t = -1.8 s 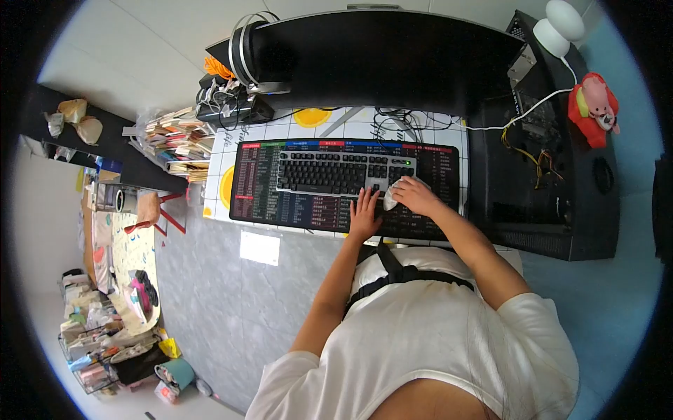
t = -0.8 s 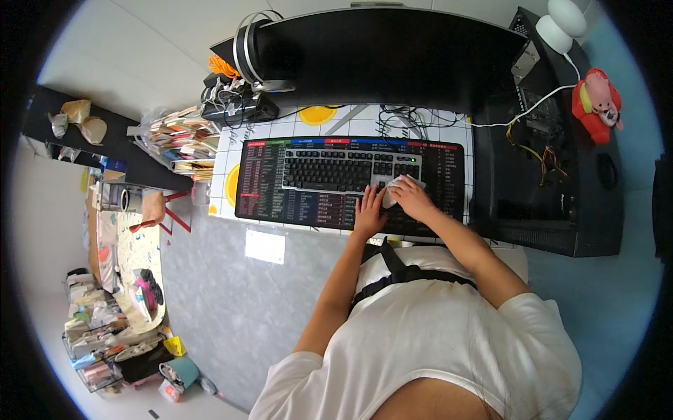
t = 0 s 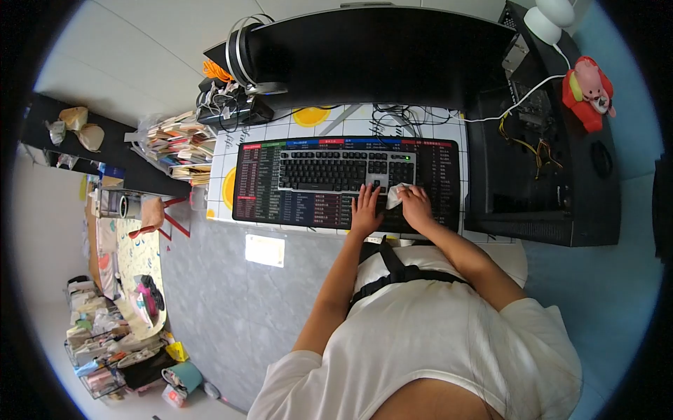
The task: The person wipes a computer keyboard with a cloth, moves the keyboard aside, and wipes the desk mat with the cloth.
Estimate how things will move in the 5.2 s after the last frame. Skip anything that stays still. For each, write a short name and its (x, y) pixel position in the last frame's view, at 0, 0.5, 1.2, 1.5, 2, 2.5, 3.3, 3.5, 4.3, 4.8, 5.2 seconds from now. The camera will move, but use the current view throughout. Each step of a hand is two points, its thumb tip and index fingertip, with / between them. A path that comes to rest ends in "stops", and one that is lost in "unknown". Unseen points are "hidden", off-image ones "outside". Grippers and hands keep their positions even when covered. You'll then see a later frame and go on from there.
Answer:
white cleaning cloth: (396, 194) (401, 184) (397, 184) (395, 184) (394, 189) (404, 197) (400, 198) (417, 195) (414, 155) (392, 193) (389, 200)
right hand: (407, 199)/(403, 193) (401, 204)/(391, 191) (399, 201)/(391, 190) (397, 198)/(392, 192) (396, 198)/(392, 193) (413, 211)/(404, 201) (411, 209)/(403, 199) (427, 208)/(418, 196) (413, 163)/(413, 152) (398, 210)/(387, 199) (401, 212)/(387, 200)

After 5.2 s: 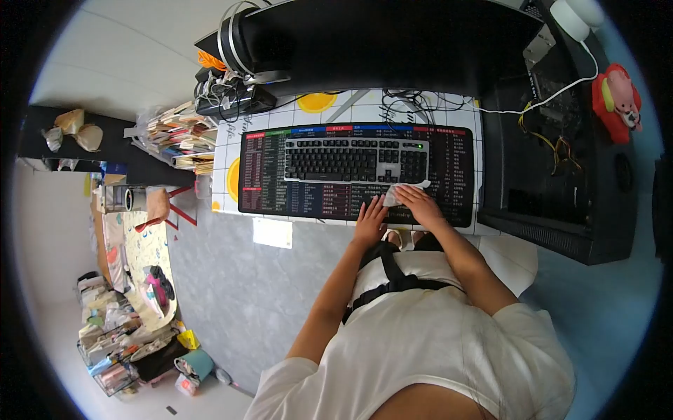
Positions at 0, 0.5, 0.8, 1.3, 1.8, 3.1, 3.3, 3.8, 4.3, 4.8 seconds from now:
white cleaning cloth: (401, 191) (410, 191) (393, 191) (394, 194) (395, 193) (343, 216) (331, 201) (390, 209) (403, 211) (421, 193)
left hand: (388, 225)/(390, 204) (389, 225)/(383, 198) (368, 228)/(365, 205) (366, 225)/(366, 204) (365, 223)/(366, 203) (320, 208)/(316, 194) (317, 216)/(311, 203) (358, 219)/(353, 204) (364, 220)/(357, 204) (374, 230)/(374, 210)
right hand: (413, 203)/(398, 191) (415, 204)/(408, 191) (393, 205)/(388, 192) (401, 207)/(392, 197) (398, 207)/(389, 197) (350, 226)/(341, 215) (353, 216)/(338, 203) (405, 218)/(389, 207) (418, 219)/(403, 208) (430, 209)/(424, 194)

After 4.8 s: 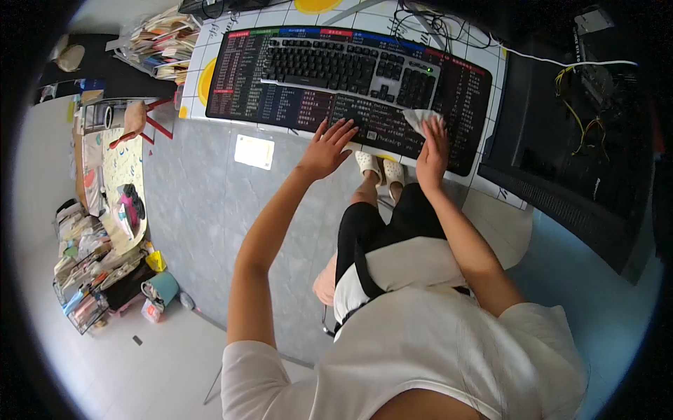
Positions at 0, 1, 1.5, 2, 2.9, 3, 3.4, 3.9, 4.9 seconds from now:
white cleaning cloth: (421, 119) (260, 117) (424, 131) (312, 108) (318, 99) (297, 96) (240, 101) (234, 85) (363, 50)
left hand: (354, 151)/(359, 127) (276, 157)/(266, 137) (309, 144)/(309, 122) (306, 145)/(306, 121) unknown
right hand: (428, 141)/(424, 121) (283, 133)/(272, 116) (422, 149)/(427, 130) (323, 123)/(325, 105) (323, 120)/(321, 99) (300, 117)/(302, 95) (243, 121)/(242, 101) (241, 92)/(241, 81) (351, 46)/(361, 43)

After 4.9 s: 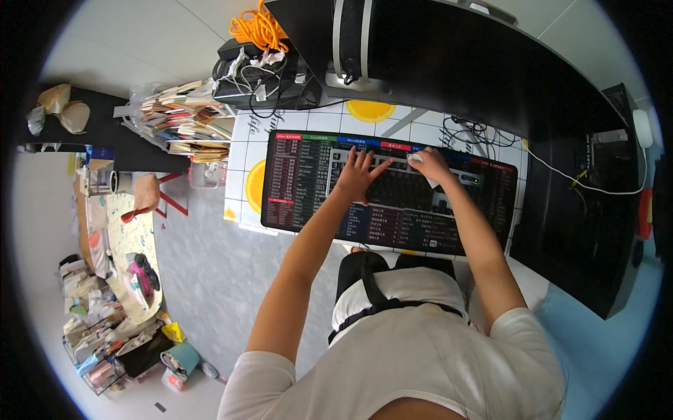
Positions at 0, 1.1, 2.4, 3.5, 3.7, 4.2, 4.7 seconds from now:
white cleaning cloth: (422, 165) (407, 190) hidden hidden hidden (327, 234) (329, 236)
black and silver keyboard: (405, 184) (411, 194) (395, 227) (386, 224) (387, 224) stops
left hand: (368, 206)/(393, 160) (380, 203)/(396, 180) (329, 232)/(322, 220) (328, 224)/(322, 210) (328, 226)/(321, 208) (317, 217)/(310, 205) (319, 222)/(312, 209)
right hand: (413, 162)/(418, 156) (402, 193)/(406, 186) (365, 227)/(367, 220) (335, 219)/(340, 214) (331, 216)/(337, 211) (309, 212)/(310, 207) (310, 213)/(316, 210)

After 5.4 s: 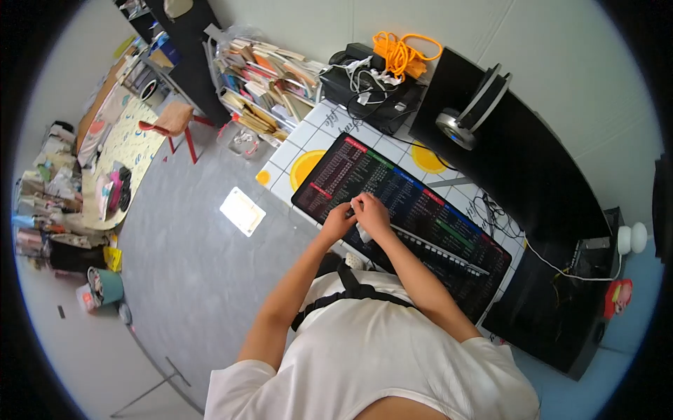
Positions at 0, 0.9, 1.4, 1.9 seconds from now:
white cleaning cloth: (364, 229) (367, 234) (368, 238) (382, 235)
left hand: (363, 216)/(359, 205) (365, 218)/(360, 205) (361, 225)/(359, 219) (365, 225)/(364, 214)
right hand: (357, 202)/(362, 204) (358, 205)/(362, 206) (360, 214)/(364, 215) (376, 226)/(380, 220)

